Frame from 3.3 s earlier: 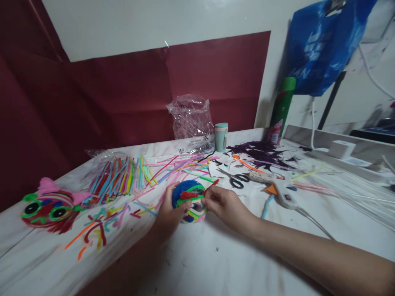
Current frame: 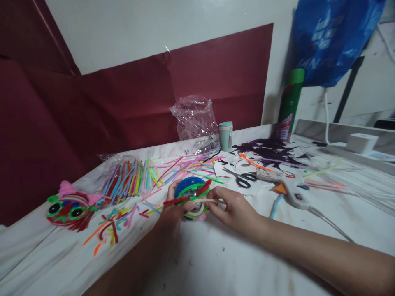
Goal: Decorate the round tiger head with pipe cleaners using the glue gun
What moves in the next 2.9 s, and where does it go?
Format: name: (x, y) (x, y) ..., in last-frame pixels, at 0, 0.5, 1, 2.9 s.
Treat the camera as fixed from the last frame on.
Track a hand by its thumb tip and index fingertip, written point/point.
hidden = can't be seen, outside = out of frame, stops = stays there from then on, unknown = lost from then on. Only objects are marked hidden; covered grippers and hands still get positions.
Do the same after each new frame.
cream white pipe cleaner: (209, 201) (212, 191) (213, 198) (194, 193)
left hand: (195, 203)/(185, 181) (188, 198)/(190, 185) (189, 205)/(184, 178) (190, 195)/(182, 177)
right hand: (208, 202)/(211, 206) (226, 164)/(221, 178) (215, 200)/(214, 192) (290, 184)/(300, 191)

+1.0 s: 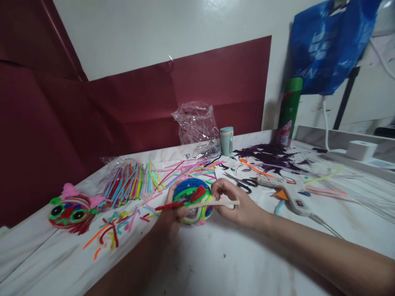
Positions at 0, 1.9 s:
cream white pipe cleaner: (215, 203) (196, 198)
left hand: (190, 210)/(186, 183) (192, 199)/(184, 182)
right hand: (216, 205)/(215, 197) (291, 190)/(301, 197)

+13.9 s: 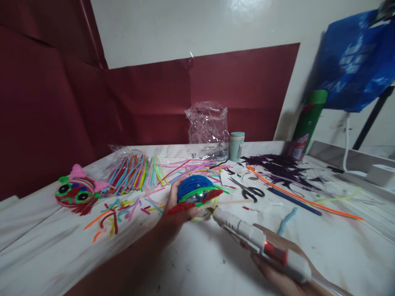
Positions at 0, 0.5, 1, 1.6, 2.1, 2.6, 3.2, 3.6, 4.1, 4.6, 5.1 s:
round multicolored tiger head: (197, 197) (197, 197) (195, 195) (193, 195) (197, 198) (198, 199) (202, 204) (205, 205) (205, 202) (203, 206) (200, 202)
white hot glue gun: (259, 242) (265, 233) (270, 224) (286, 215) (290, 223) stops
cream white pipe cleaner: (227, 202) (226, 201) (214, 194) (211, 195) (231, 205) (212, 207) (214, 208) (212, 203) (211, 200) (205, 206) (205, 203)
left hand: (201, 210)/(186, 179) (200, 209)/(186, 180) (195, 205)/(185, 178) (191, 202)/(186, 177) (198, 210)/(186, 178) (198, 212)/(186, 177) (202, 214)/(191, 182) (206, 220)/(194, 184) (201, 203)/(192, 186) (204, 206)/(192, 190) (210, 213)/(189, 184)

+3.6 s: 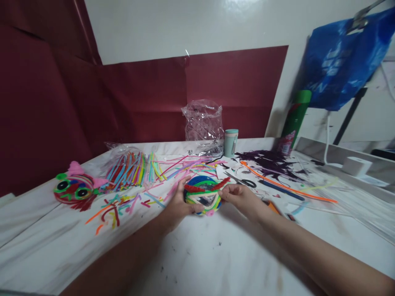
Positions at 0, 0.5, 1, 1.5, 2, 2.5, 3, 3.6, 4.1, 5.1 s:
left hand: (204, 208)/(191, 177) (198, 193)/(190, 180) (201, 195)/(190, 183) (206, 202)/(187, 178) (204, 197)/(190, 180) (199, 196)/(187, 175) (203, 197)/(191, 178) (207, 204)/(192, 179) stops
right hand: (216, 192)/(223, 200) (213, 193)/(222, 207) (209, 200)/(219, 216) (211, 196)/(216, 206) (211, 200)/(217, 206) (213, 200)/(219, 206) (215, 199)/(223, 204) (217, 192)/(222, 196) (216, 194)/(211, 193) (213, 195)/(213, 186)

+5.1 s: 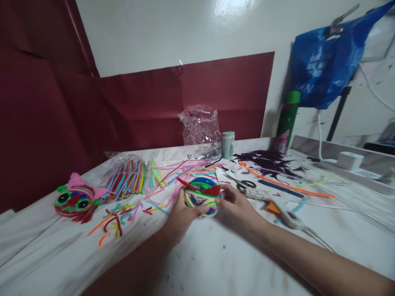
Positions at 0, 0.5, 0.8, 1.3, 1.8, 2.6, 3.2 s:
cream white pipe cleaner: (206, 196) (208, 187) (207, 191) (205, 199) (210, 206) (214, 205) (216, 204)
left hand: (210, 206)/(196, 188) (196, 192)/(192, 183) (196, 191)/(190, 188) (210, 202)/(198, 190) (207, 203)/(188, 178) (211, 207)/(190, 179) (204, 196)/(185, 179)
right hand: (215, 198)/(215, 189) (220, 191)/(214, 185) (219, 193)/(215, 190) (215, 201)/(215, 192) (215, 207)/(217, 190) (221, 207)/(223, 214) (223, 193)/(221, 203)

